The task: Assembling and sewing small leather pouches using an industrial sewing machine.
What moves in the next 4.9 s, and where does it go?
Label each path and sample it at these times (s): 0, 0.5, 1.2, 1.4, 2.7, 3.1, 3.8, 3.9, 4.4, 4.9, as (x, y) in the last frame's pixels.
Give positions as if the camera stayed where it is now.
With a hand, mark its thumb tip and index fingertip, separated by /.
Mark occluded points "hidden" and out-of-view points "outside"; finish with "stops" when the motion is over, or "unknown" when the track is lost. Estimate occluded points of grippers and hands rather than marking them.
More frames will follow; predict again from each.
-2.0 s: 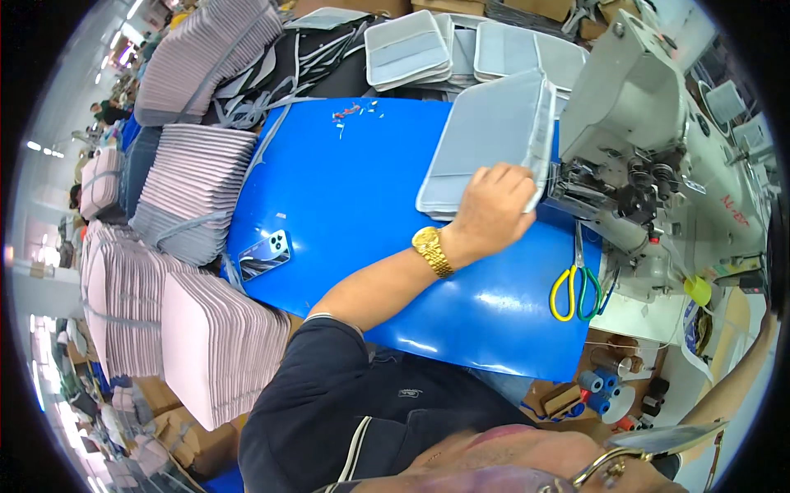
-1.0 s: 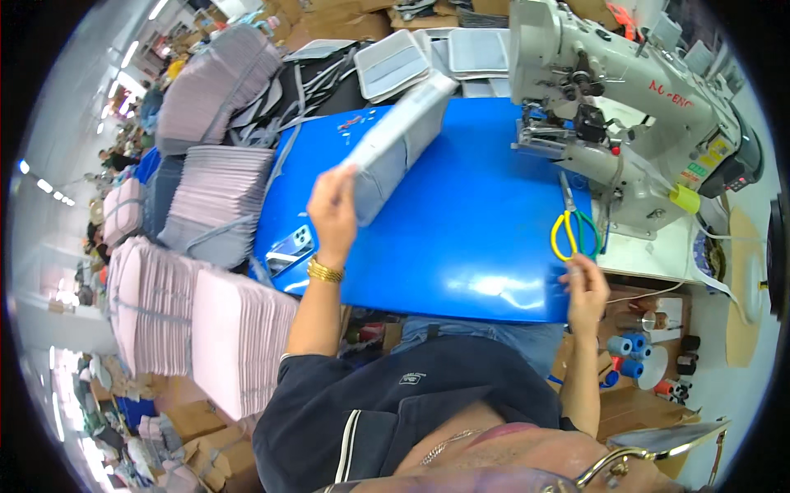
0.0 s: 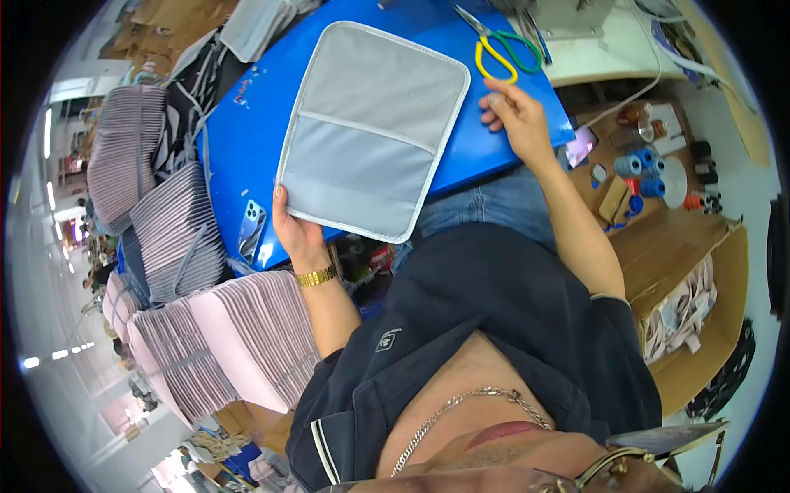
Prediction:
grey pocket panel with white bound edge: (373, 129) (378, 133) (227, 18) (259, 2) stops
scissors with yellow and green handles: (491, 37) (491, 37) (491, 37) (491, 37) (458, 32) (444, 26) (442, 23) (442, 24) (439, 24) (446, 24)
left hand: (276, 185)/(282, 169) (287, 182)/(294, 168) (175, 92)/(184, 81) (294, 68)/(283, 66) (368, 79)/(360, 71) stops
right hand: (490, 98)/(483, 84) (493, 102)/(488, 85) (493, 115)/(488, 101) (495, 119)/(491, 106) (466, 32)/(432, 45) (458, 16)/(417, 34) (451, 13)/(415, 30) (452, 12)/(414, 30) (448, 9)/(414, 36) (451, 6)/(417, 36)

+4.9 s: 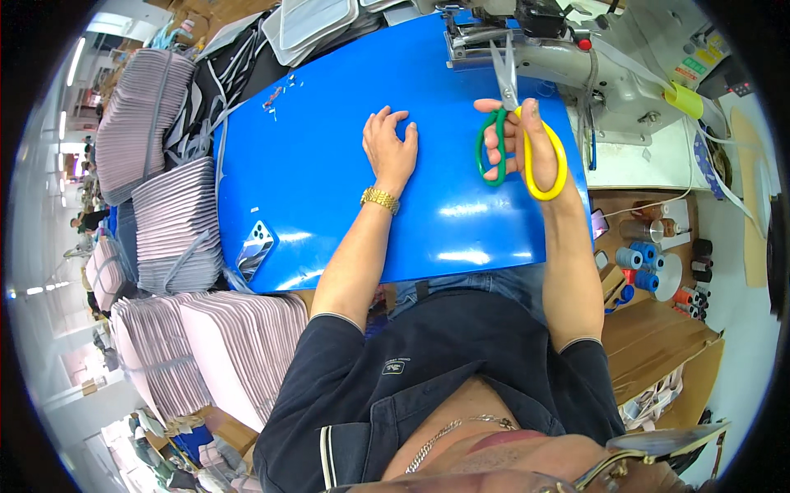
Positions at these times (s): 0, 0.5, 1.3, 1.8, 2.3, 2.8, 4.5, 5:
scissors with yellow and green handles: (513, 115) (523, 162) (546, 145) stops
left hand: (411, 127)/(404, 116) (412, 126)/(405, 115) (464, 57)/(449, 45) (459, 55)/(451, 49) (463, 49)/(457, 38) (476, 53)/(461, 29) (410, 136)/(399, 119) (398, 131)/(390, 120)
right hand: (525, 96)/(475, 108) (517, 177)/(535, 154) (599, 48)/(607, 26) (599, 48)/(601, 39) (608, 57)/(610, 47) (550, 192)/(552, 165) unknown

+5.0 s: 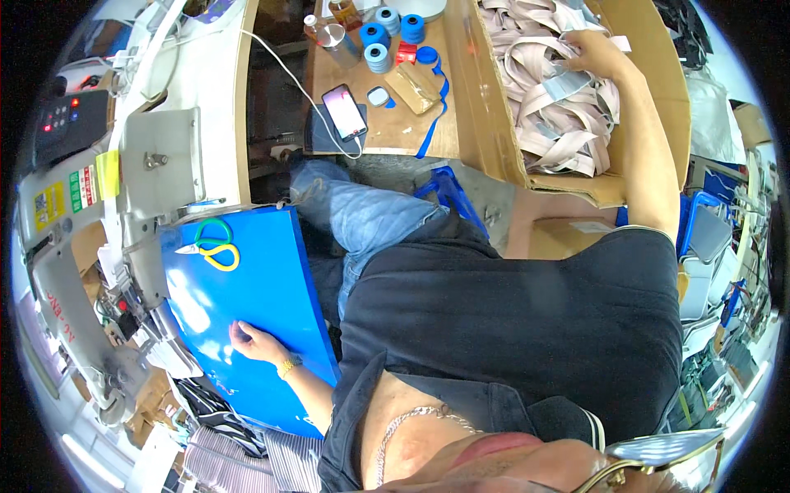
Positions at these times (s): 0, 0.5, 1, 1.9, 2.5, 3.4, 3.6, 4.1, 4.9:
pale pink zipper loop: (580, 43) (565, 9) (341, 128) (172, 343) (235, 303) (232, 291) (231, 290) stops
left hand: (239, 324)/(234, 325) (240, 321)/(234, 321) (247, 261)/(216, 232) (165, 419)/(162, 415) (282, 359)/(274, 357) (288, 429)/(292, 428) (285, 436)/(287, 434) (307, 428)/(308, 435) (336, 437)/(320, 449)
right hand: (568, 58)/(564, 37) (565, 2)/outside (316, 87)/(287, 73) (194, 275)/(185, 266) (278, 299)/(273, 294) (257, 279)/(258, 270) (260, 278)/(259, 270) (260, 266)/(257, 259) unknown

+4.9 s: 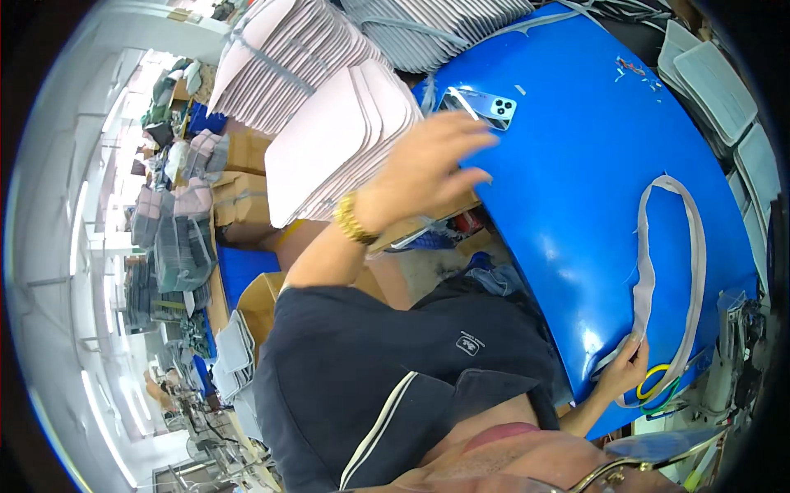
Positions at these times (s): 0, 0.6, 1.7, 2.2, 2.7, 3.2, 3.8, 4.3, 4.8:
stack of grey-blue fabric panels: (488, 10) (488, 10) outside outside (557, 61) (553, 69) stops
stack of grey-blue fabric panels: (451, 22) (451, 22) (451, 22) (451, 22) (451, 22) (451, 22) (444, 1) outside (522, 13)
left hand: (477, 174)/(487, 134) (386, 116)/(376, 76) outside outside outside outside outside outside outside

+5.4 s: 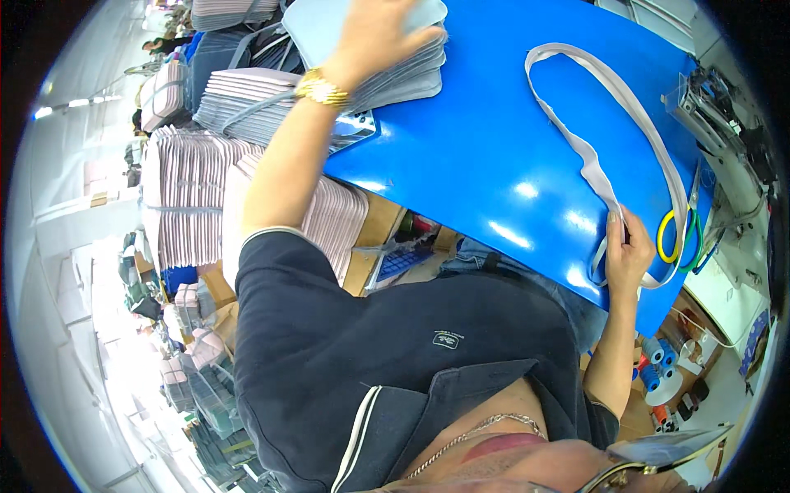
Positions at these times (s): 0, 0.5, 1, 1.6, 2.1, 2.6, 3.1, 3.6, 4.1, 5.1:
pale pink zipper loop: (611, 154) (613, 146) (620, 154) (617, 187) (607, 214) (601, 229) (598, 235) (654, 245) (662, 198) (695, 159)
stack of grey-blue fabric panels: (401, 80) (372, 76) (413, 64) stops
grey-blue pocket panel with raw edge: (333, 25) (342, 31) (342, 24) (531, 163) (525, 204) (518, 208) (515, 205) (515, 199) (522, 198) (615, 163)
left hand: (426, 28)/outside (442, 75)/(436, 66) (374, 53)/(375, 44) (572, 256)/(582, 254) (592, 192)/(593, 181) (591, 212)/(589, 206) (590, 213)/(587, 206) (593, 210)/(585, 195) (585, 136)/(571, 135) (665, 62)/(672, 61)
right hand: (614, 215)/(617, 205) (615, 209)/(621, 199) (614, 210)/(619, 199) (618, 213)/(606, 211) (586, 246)/(588, 231) (585, 243)/(582, 235) (584, 243)/(578, 233) (581, 243)/(579, 246) (595, 254)/(590, 254) (691, 208)/(676, 218)

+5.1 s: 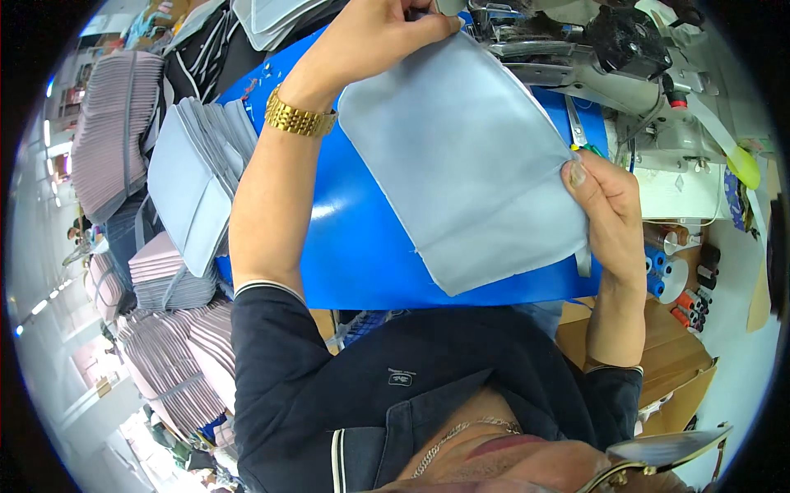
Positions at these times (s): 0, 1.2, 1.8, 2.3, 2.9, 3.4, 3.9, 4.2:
pale pink zipper loop: (543, 108) (499, 154) (497, 128) (495, 117) (391, 45) (396, 46) (507, 100) (491, 122)
grey-blue pocket panel with raw edge: (467, 166) (428, 52) (416, 30) (367, 37) (451, 184) (432, 153) (387, 77) (361, 40)
left hand: (452, 22)/(462, 11) (439, 120)/(486, 93) (410, 85)/(471, 62) (414, 76)/(466, 57) (490, 100)/(488, 70) (441, 241)/(483, 225) (398, 145)/(476, 134) (383, 89)/(473, 81)
right hand: (564, 169)/(556, 186) (495, 131)/(482, 132) (477, 117)/(486, 115) (472, 99)/(481, 94) (485, 87)/(488, 78) (498, 117)/(478, 85) (493, 91)/(471, 69) (491, 93)/(469, 68)

